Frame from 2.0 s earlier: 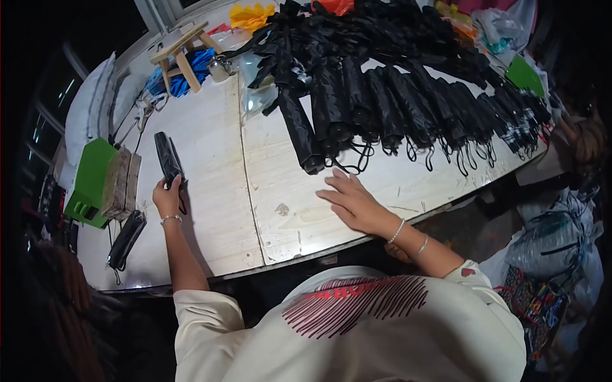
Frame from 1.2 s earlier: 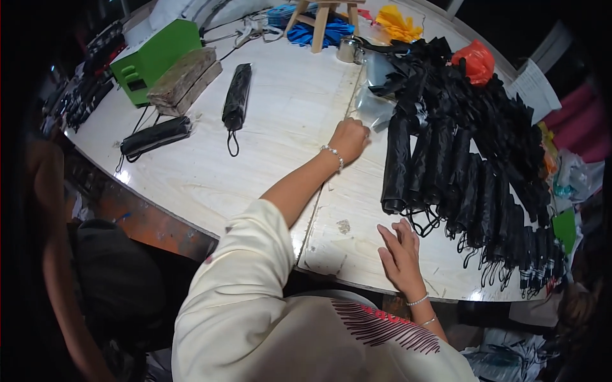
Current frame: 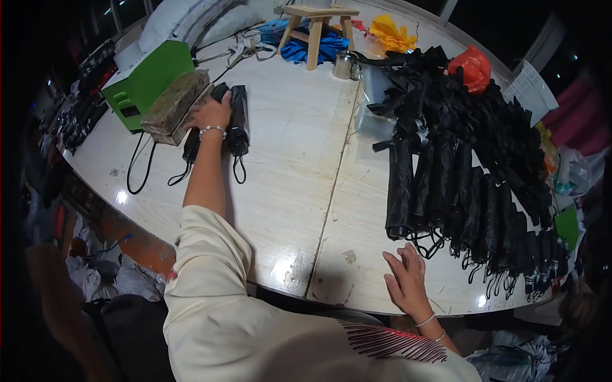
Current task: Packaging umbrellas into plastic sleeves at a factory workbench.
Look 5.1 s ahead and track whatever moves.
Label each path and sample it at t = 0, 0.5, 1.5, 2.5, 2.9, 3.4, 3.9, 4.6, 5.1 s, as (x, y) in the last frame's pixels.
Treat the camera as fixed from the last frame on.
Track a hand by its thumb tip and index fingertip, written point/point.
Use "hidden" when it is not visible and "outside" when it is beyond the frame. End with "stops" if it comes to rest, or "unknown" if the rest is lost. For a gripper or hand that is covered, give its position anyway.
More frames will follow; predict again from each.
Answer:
black folded umbrella in clear sleeve: (238, 119) (219, 107) (220, 116) stops
black folded umbrella: (400, 187) (400, 187) (400, 187) (400, 187) (400, 187) (397, 196) (384, 244) (369, 254) (369, 250)
clear plastic sleeve: hidden hidden (354, 211) (351, 211) (367, 197) (351, 156) (345, 174) (328, 171) (326, 146)
left hand: (233, 102)/(210, 102) (214, 124)/(199, 108) (341, 241)/(342, 219) (328, 232)/(330, 228) (346, 236)/(346, 231) (319, 186)/(321, 181) (333, 217)/(333, 214) (336, 214)/(339, 213) (338, 203)/(335, 192)
right hand: (388, 276)/(387, 255) (388, 277)/(387, 256) (393, 259)/(401, 235) (361, 229)/(362, 225) (357, 231)/(354, 233) (385, 234)/(392, 209) (405, 291)/(411, 261) (395, 298)/(397, 264) (393, 298)/(399, 264)

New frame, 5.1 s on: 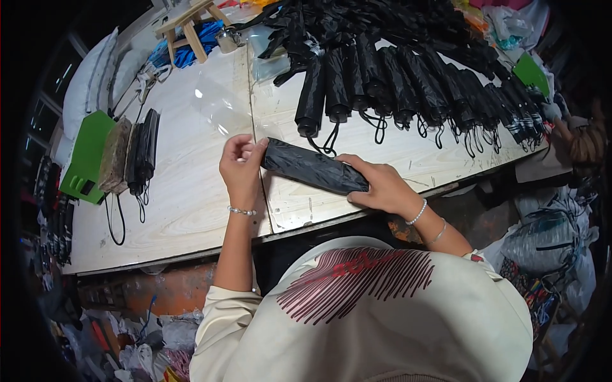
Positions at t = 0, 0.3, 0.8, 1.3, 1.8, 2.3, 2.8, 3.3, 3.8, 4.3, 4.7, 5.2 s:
black folded umbrella: (316, 168) (307, 167) (303, 164) (299, 157) (282, 168) (271, 145) (250, 156) (246, 145) (245, 129) (155, 138) (159, 143) (159, 143)
clear plastic sleeve: (221, 107) (219, 101) (189, 119) (218, 91) (162, 148) (170, 106) (192, 136) (215, 134) (236, 129) (155, 138) (159, 143) (159, 143)
left hand: (256, 142)/(253, 137) (244, 136)/(244, 128) (228, 144)/(240, 120) (263, 143)/(272, 126) (166, 131)/(187, 106) (252, 150)/(265, 122) (201, 126)/(223, 102) (203, 115)/(238, 109) (288, 136)/(284, 131) (153, 165)/(140, 172) (268, 114)/(266, 101) (279, 101)/(278, 91)
right hand: (358, 196)/(342, 161) (350, 199)/(337, 159) (342, 205)/(336, 161) (338, 202)/(339, 155) (335, 211)/(331, 154) (324, 197)/(321, 128) (318, 190)/(305, 130) (310, 185)/(289, 137) (299, 144)/(286, 111) (349, 187)/(335, 173) (347, 184)/(334, 172) (344, 184)/(334, 171)

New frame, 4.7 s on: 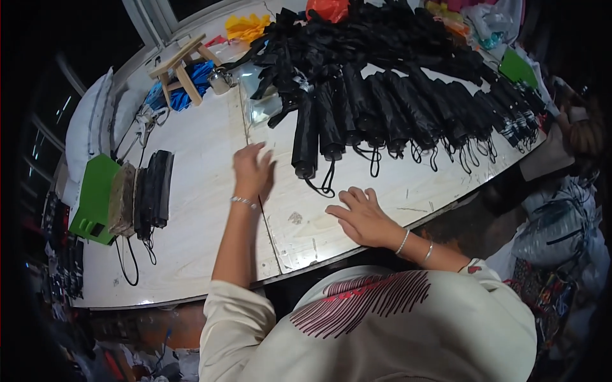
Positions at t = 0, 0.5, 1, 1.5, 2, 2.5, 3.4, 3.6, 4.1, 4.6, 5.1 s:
black folded umbrella: (305, 137) (305, 137) (305, 137) (305, 137) (305, 137) (305, 137) (305, 137) (305, 137) (305, 169) (303, 194) (308, 215)
clear plastic sleeve: hidden (262, 112) (259, 127) (257, 119) (261, 129) (260, 180) (230, 185) (228, 180) (236, 171) (225, 165) (226, 166)
left hand: (263, 157)/(260, 144) (273, 142)/(270, 133) (251, 157)/(249, 150) (269, 145)/(268, 136) (266, 158)/(266, 158) (284, 217)/(283, 216) (257, 201)/(257, 198) (243, 199)/(242, 197) (257, 206)/(257, 204) (251, 200)/(250, 198) (253, 192)/(256, 189)
right hand: (345, 220)/(332, 210) (343, 220)/(331, 209) (342, 218)/(330, 208) (341, 220)/(330, 208) (343, 219)/(331, 207) (331, 219)/(316, 202) (270, 198)/(273, 201) (271, 199)/(273, 192) (324, 203)/(325, 186) (352, 219)/(328, 189) (355, 232)/(330, 204)

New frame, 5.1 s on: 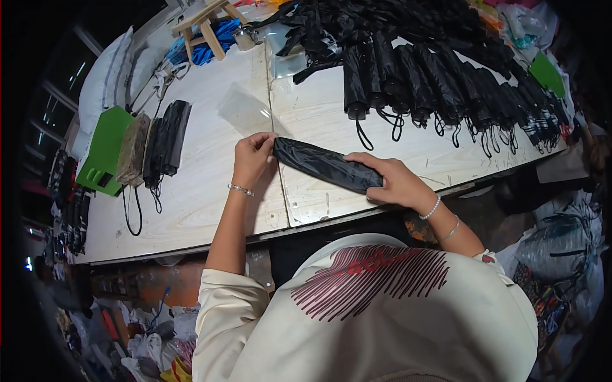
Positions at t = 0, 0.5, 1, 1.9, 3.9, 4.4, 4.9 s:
black folded umbrella: (328, 166) (324, 164) (315, 159) (290, 152) (189, 121) stops
clear plastic sleeve: (249, 113) (243, 108) (196, 114) (228, 130) (189, 121) stops
clear plastic sleeve: hidden hidden hidden hidden (245, 123) (245, 123) (266, 97)
left hand: (273, 140)/(277, 139) (264, 131)/(255, 123) (238, 126)/(256, 110) (227, 119)/(247, 105) (181, 139)/(158, 146) (226, 123)/(204, 111) (308, 129)/(298, 108)
right hand: (374, 192)/(352, 159) (367, 195)/(349, 160) (363, 198)/(343, 159) (349, 182)/(350, 134) (370, 188)/(359, 173) (369, 187)/(358, 173) (366, 184)/(354, 171)

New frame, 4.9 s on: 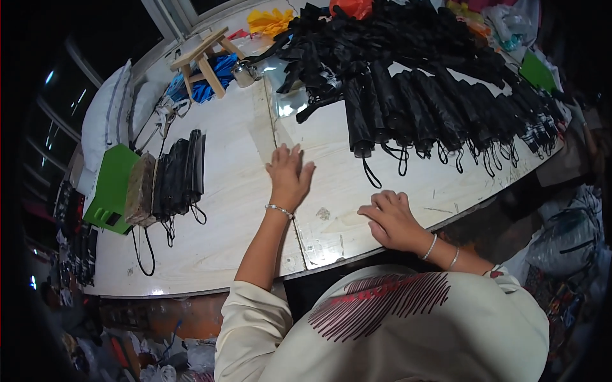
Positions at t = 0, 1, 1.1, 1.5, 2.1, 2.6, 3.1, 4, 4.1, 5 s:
black folded umbrella: (358, 117) (358, 147) (364, 158) (364, 158) (364, 158) (365, 163) (329, 221) (329, 211) (328, 211) (329, 225)
clear plastic sleeve: (271, 138) (286, 176) (289, 176) (279, 168) (286, 168) (254, 166) (269, 163) (246, 158) (246, 157) (223, 164)
narrow black fabric strip: (319, 103) (299, 124) (307, 122) stops
left hand: (315, 168)/(304, 148) (293, 197)/(293, 192) (297, 195)/(297, 190) (281, 194)/(279, 193) (273, 191)/(276, 192) (291, 200)/(290, 197) (274, 189)/(276, 182) (274, 180)/(274, 177) (273, 179)/(273, 176) (250, 181)/(266, 161)
right hand: (376, 221)/(364, 209) (347, 191)/(333, 168) (328, 194)/(316, 174) (307, 184)/(312, 181) (315, 192)/(317, 192) (388, 194)/(376, 158) (374, 237)/(346, 199) (374, 235)/(344, 202) (374, 235)/(344, 202) (369, 241)/(339, 197)

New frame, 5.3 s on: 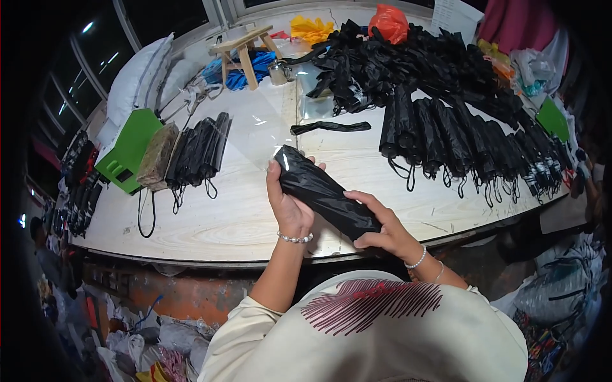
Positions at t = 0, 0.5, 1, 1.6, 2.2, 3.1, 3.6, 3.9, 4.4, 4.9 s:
black folded umbrella: (327, 196) (326, 201) (327, 202) (338, 189) (363, 237) (334, 236) (374, 182) (387, 186) stops
clear plastic sleeve: (260, 134) (268, 123) (232, 130) (235, 173) hidden hidden (308, 160) (317, 160) (305, 164) (302, 159)
left hand: (272, 164)/(293, 152) (259, 157)/(290, 142) (260, 156)/(276, 133) (291, 141)/(306, 145) (371, 254)/(373, 255) (274, 154)/(271, 153) (308, 180)/(311, 176) (308, 180)/(306, 178) (305, 179)/(305, 184) (299, 183)/(299, 181)
right hand: (364, 248)/(344, 197) (368, 250)/(346, 198) (370, 246)/(343, 197) (362, 227)/(353, 180) (368, 195)/(359, 154) (329, 261)/(314, 232) (370, 188)/(363, 160) (329, 181)/(335, 169) (324, 186)/(329, 188) (379, 199)/(370, 169)

